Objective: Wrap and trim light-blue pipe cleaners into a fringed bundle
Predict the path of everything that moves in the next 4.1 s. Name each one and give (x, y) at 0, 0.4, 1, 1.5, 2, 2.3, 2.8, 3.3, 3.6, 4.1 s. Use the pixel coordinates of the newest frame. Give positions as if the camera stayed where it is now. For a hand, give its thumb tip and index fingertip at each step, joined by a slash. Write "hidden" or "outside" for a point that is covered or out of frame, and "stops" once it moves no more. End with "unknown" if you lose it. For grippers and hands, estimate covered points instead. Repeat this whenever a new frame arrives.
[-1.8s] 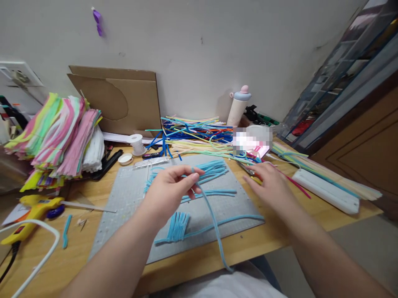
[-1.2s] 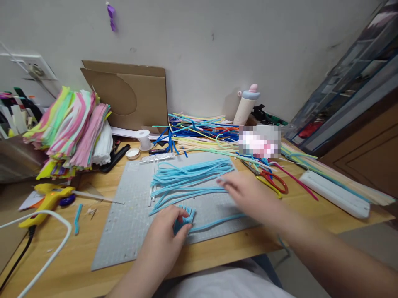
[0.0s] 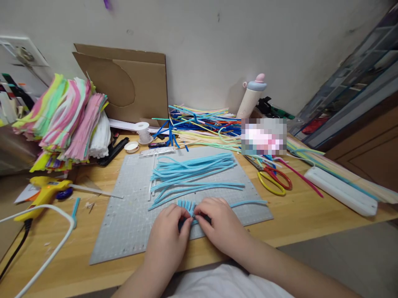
left hand: (189, 218)/(191, 224) (188, 217)/(189, 216) (189, 217)/(190, 218) (188, 217)/(190, 222) (187, 219)/(189, 223) (189, 219)/(191, 217) (188, 220)/(190, 216) (189, 218)/(192, 216) (189, 219)/(196, 216) (190, 219)/(195, 219)
right hand: (198, 216)/(195, 218) (197, 214)/(194, 217) (194, 211)/(193, 217) (194, 209)/(195, 218) (191, 217)/(195, 219) (192, 213)/(194, 218) (193, 216)/(194, 217) (195, 214)/(195, 218) stops

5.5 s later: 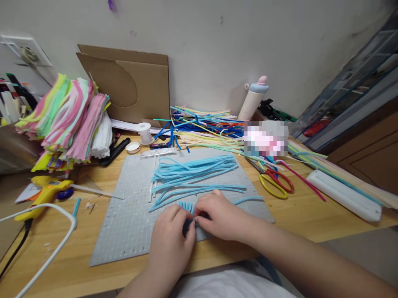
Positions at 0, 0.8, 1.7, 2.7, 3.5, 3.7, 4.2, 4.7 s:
light-blue fringed pipe cleaner bundle: (188, 211) (194, 204) (197, 222) (203, 228) (203, 234) (204, 235) (204, 232) (209, 229)
left hand: (191, 222)/(193, 222) (193, 205)/(198, 209) (195, 220)/(199, 228) (198, 228)/(204, 237) (199, 235)/(205, 243) (199, 233)/(204, 242) (198, 235)/(203, 243) (203, 230)/(207, 241)
right hand: (198, 218)/(198, 223) (200, 211)/(203, 212) (207, 228)/(211, 234) (212, 232)/(216, 237) (216, 246)/(221, 251) (213, 233)/(215, 239) (218, 247)/(222, 252) (216, 232)/(217, 236)

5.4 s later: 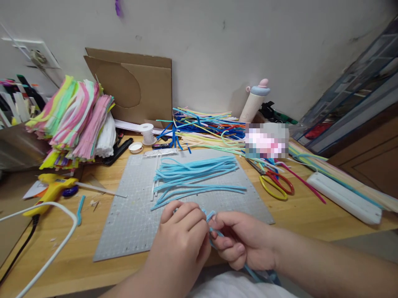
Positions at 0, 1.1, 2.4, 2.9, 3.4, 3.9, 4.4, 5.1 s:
light-blue fringed pipe cleaner bundle: (210, 225) (199, 221) (186, 173) (186, 183) (185, 182) (185, 180) stops
left hand: (203, 226)/(208, 238) (203, 230)/(208, 218) (186, 166)/(183, 167) (195, 179)/(191, 185) (194, 179)/(192, 181) (195, 180)/(194, 183) (196, 181)/(194, 184) (193, 177)/(192, 182)
right hand: (213, 229)/(217, 235) (215, 220)/(217, 225) (192, 171)/(193, 176) (191, 183)/(193, 183) (193, 182)/(196, 184) (192, 185)/(195, 188) stops

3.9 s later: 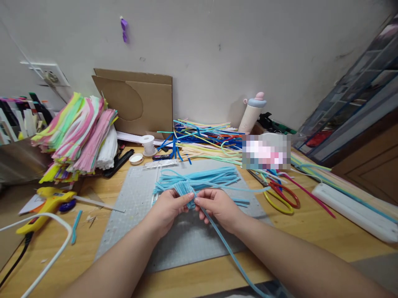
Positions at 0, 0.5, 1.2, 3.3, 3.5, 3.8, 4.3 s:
light-blue fringed pipe cleaner bundle: (185, 194) (186, 194) (183, 192) (172, 184) (177, 193) (188, 202) (181, 195)
left hand: (196, 194)/(195, 196) (196, 194)/(195, 198) (193, 190)/(193, 196) (184, 184)/(183, 187) (194, 195)/(192, 199) (202, 207)/(200, 209) (194, 197)/(189, 200)

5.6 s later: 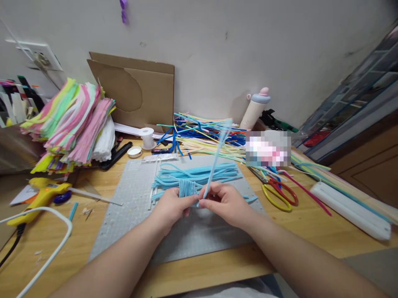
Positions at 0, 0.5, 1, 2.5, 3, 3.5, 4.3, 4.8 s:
left hand: (203, 194)/(194, 203) (203, 196)/(195, 201) (206, 203)/(201, 201) (204, 199)/(203, 203) (196, 184)/(195, 186) (202, 194)/(197, 197) (199, 190)/(193, 196) (198, 188)/(193, 199)
right hand: (199, 202)/(199, 200) (200, 196)/(203, 195) (200, 193)/(203, 193) (202, 191)/(204, 191) (204, 194)/(208, 193) (201, 198)/(204, 196) (206, 194)/(202, 189) (201, 197)/(199, 200)

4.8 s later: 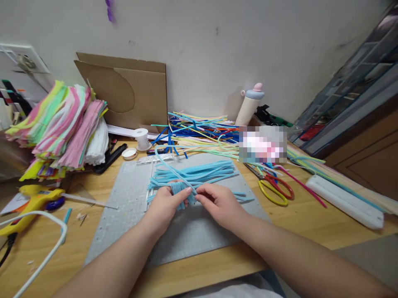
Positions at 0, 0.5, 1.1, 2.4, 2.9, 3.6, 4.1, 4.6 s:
light-blue fringed pipe cleaner bundle: (183, 194) (181, 193) (182, 194) (184, 195) (186, 199) (193, 197) (194, 203) (192, 198)
left hand: (192, 187)/(188, 199) (190, 185)/(187, 194) (192, 187)/(187, 195) (195, 190)/(191, 199) (199, 196)/(191, 206) (190, 188)/(187, 181) (197, 203)/(197, 203) (192, 190)/(191, 192)
right hand: (196, 197)/(195, 200) (194, 194)/(198, 201) (193, 196)/(193, 198) (190, 196)/(192, 200) (206, 197)/(199, 185) (204, 192)/(199, 192) (203, 199)/(196, 199) (209, 192)/(205, 190)

